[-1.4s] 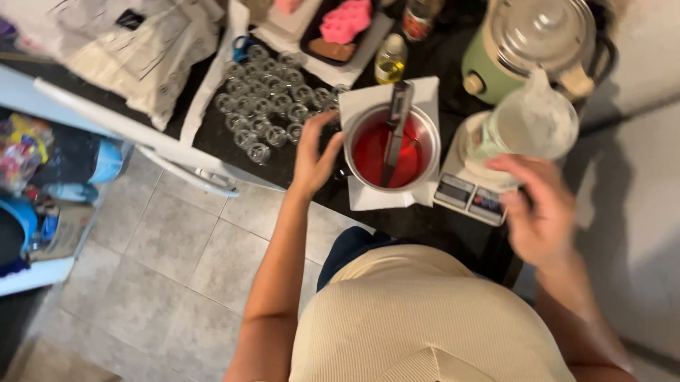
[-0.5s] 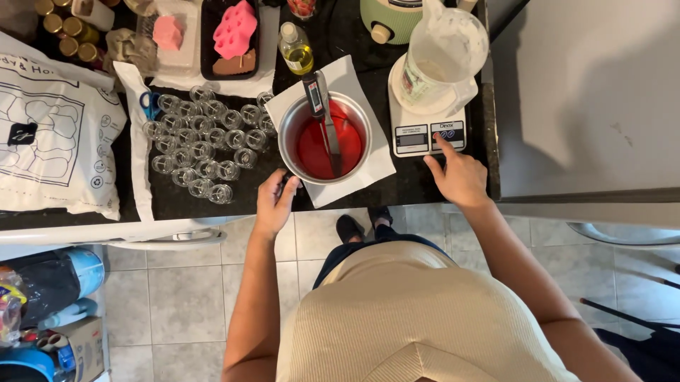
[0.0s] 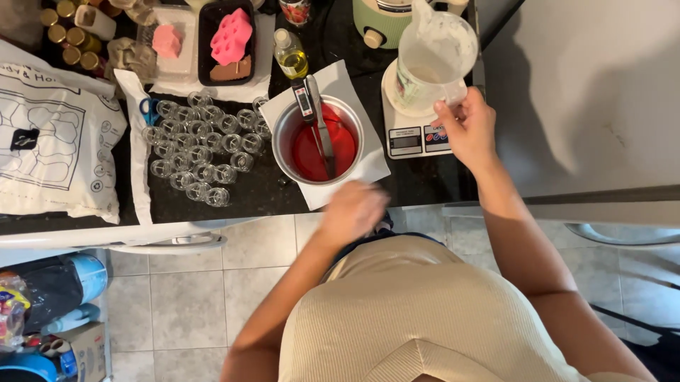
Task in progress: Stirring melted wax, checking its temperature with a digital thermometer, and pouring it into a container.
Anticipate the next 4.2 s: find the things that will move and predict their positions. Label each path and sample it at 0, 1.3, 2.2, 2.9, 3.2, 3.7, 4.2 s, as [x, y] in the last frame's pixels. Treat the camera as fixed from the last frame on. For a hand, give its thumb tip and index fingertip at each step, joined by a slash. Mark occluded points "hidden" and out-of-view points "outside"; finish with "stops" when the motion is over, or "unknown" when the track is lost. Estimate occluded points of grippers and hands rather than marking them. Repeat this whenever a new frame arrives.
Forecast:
clear plastic measuring jug: [432, 58] [497, 58] [500, 66] [484, 67] [480, 64] [477, 63] [440, 59]
left hand: [384, 204]/[381, 201] [397, 187]/[397, 163] [454, 184]/[452, 148] stops
right hand: [436, 104]/[448, 105] [494, 114]/[508, 118] [496, 121]/[509, 121] [483, 122]/[494, 126] [480, 121]/[492, 124] [477, 119]/[490, 121] [449, 102]/[458, 103]

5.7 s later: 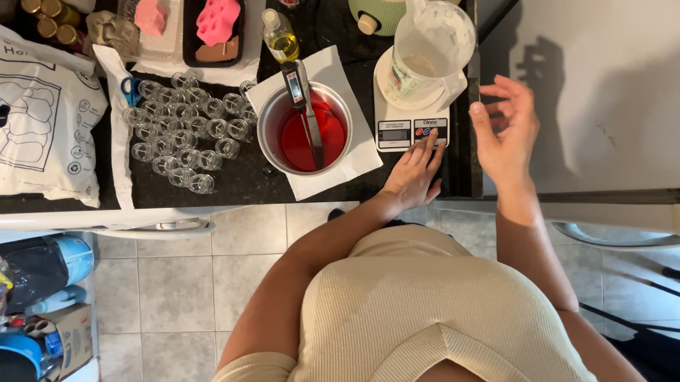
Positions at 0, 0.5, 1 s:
left hand: [441, 178]/[445, 142] [375, 194]/[377, 191] [253, 189]/[251, 177]
right hand: [476, 103]/[499, 82] [355, 119]/[360, 94] [282, 94]/[286, 72]

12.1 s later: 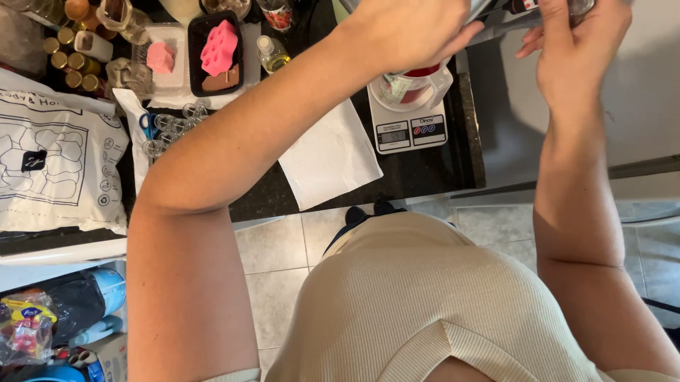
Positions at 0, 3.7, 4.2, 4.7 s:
digital thermometer and table knife: [515, 15] [513, 21] [505, 32] [509, 26]
right hand: outside outside [531, 10]/[538, 5] [532, 2]/[544, 7]

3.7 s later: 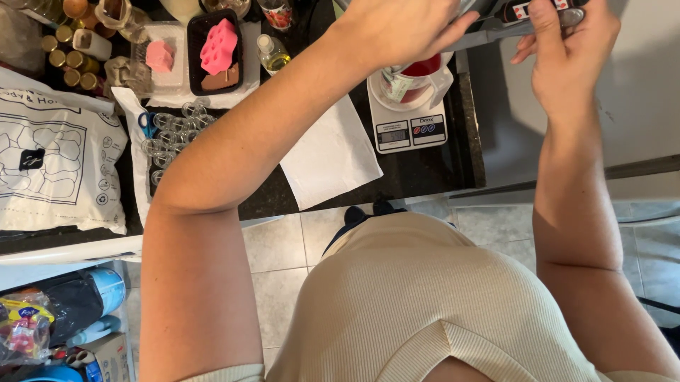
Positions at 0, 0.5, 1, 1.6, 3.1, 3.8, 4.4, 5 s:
metal pot with black handle: hidden hidden hidden [321, 61] [259, 158] [327, 15] outside outside
digital thermometer and table knife: [515, 21] [507, 32] [509, 26] [433, 37] [421, 22] stops
white paper towel: [329, 155] [329, 155] [329, 155] [329, 155] [325, 138] [312, 160] [316, 152] [415, 185]
right hand: outside [533, 10]/[540, 5] [534, 2]/[546, 7] [443, 20]/[443, 15] [332, 162]/[323, 131] [319, 165]/[316, 133] [324, 152]/[331, 152] [430, 181]/[422, 167]

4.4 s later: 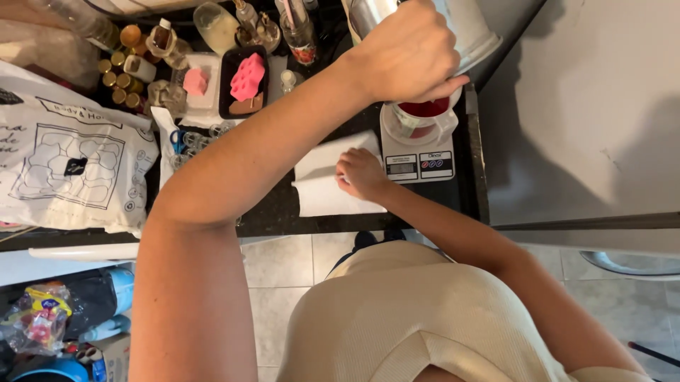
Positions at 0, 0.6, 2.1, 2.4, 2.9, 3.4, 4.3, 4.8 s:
metal pot with black handle: [455, 30] [444, 23] [430, 30] [387, 47] [359, 64] [317, 87] [316, 111] [313, 146]
white paper towel: [329, 177] [421, 216] [410, 221] [415, 215] [399, 145] [363, 78] [340, 157] [347, 110]
left hand: [461, 77]/[418, 67] [458, 67]/[409, 61] [450, 69]/[399, 77] [383, 32]/[350, 71] [320, 70]/[309, 113] [274, 137]/[267, 150] [329, 155]/[301, 160] [277, 133]/[293, 158]
right hand: [338, 176]/[345, 177] [439, 212]/[431, 198] [424, 222]/[424, 218] [429, 215]/[436, 218] [439, 112]/[428, 110] [403, 59]/[380, 48] [323, 96]/[309, 99] [329, 141]/[335, 145]

